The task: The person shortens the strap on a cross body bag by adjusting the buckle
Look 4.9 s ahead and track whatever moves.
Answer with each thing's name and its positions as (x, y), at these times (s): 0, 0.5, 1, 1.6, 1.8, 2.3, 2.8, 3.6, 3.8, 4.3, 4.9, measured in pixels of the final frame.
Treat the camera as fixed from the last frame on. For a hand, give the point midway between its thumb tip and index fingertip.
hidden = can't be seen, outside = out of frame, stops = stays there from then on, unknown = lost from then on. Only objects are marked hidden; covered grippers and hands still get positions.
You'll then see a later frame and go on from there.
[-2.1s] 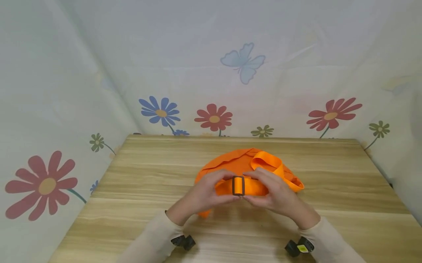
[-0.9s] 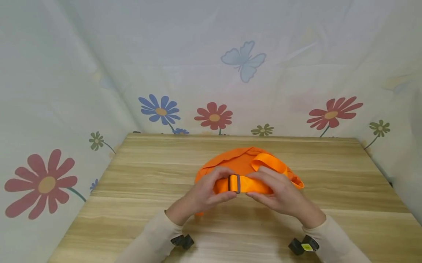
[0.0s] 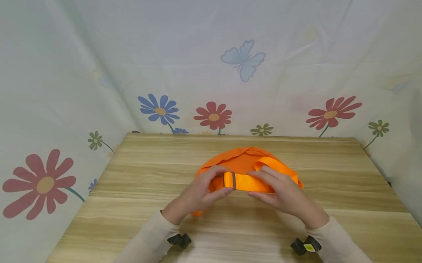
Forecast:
left hand: (227, 180) (227, 181) (232, 183) (231, 183) (229, 183) (226, 183) (230, 185) (231, 188) (231, 188) (229, 188) (225, 186)

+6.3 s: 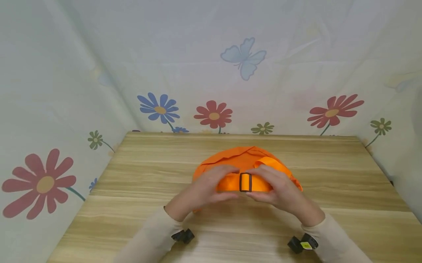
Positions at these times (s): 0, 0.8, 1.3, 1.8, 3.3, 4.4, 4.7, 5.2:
right hand: (241, 183) (251, 184) stops

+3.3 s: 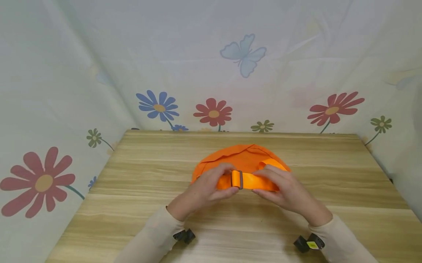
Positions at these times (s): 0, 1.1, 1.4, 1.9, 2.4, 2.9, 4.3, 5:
left hand: (233, 179) (234, 180) (233, 179) (232, 184) (228, 181) (232, 182) (231, 185) (210, 181)

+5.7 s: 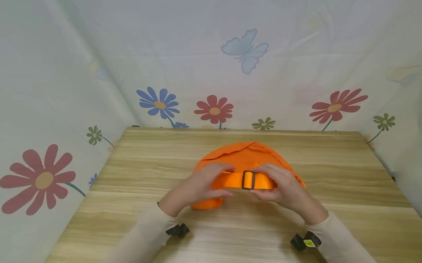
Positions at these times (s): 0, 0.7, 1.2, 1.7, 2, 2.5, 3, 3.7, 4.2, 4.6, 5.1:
left hand: (228, 181) (237, 178) (238, 178) (238, 175) (238, 175) (239, 177) (235, 173) (241, 179) (235, 174) (233, 177) (231, 175)
right hand: (246, 181) (255, 179) (252, 180) (250, 180) (248, 180) (247, 179) (251, 179) (246, 181) (249, 179) stops

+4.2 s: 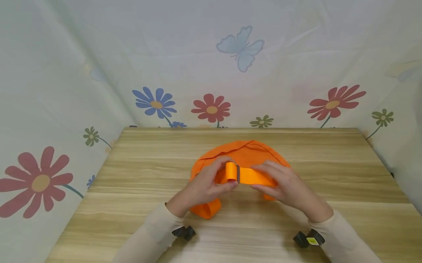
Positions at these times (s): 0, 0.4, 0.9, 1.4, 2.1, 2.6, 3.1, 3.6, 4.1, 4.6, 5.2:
left hand: (232, 173) (230, 177) (228, 175) (233, 179) (233, 180) (230, 179) (220, 177) (206, 176) (223, 178) (237, 178) (235, 177)

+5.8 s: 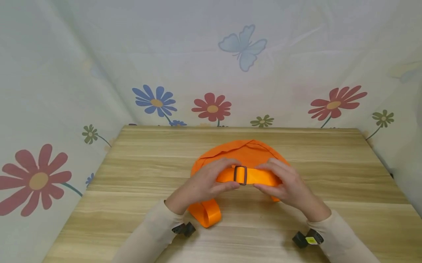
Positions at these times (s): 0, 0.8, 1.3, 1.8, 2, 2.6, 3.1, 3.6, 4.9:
right hand: (251, 177) (248, 175) (249, 176) (248, 174) (247, 175) (248, 176) (245, 177) (242, 179) (242, 179)

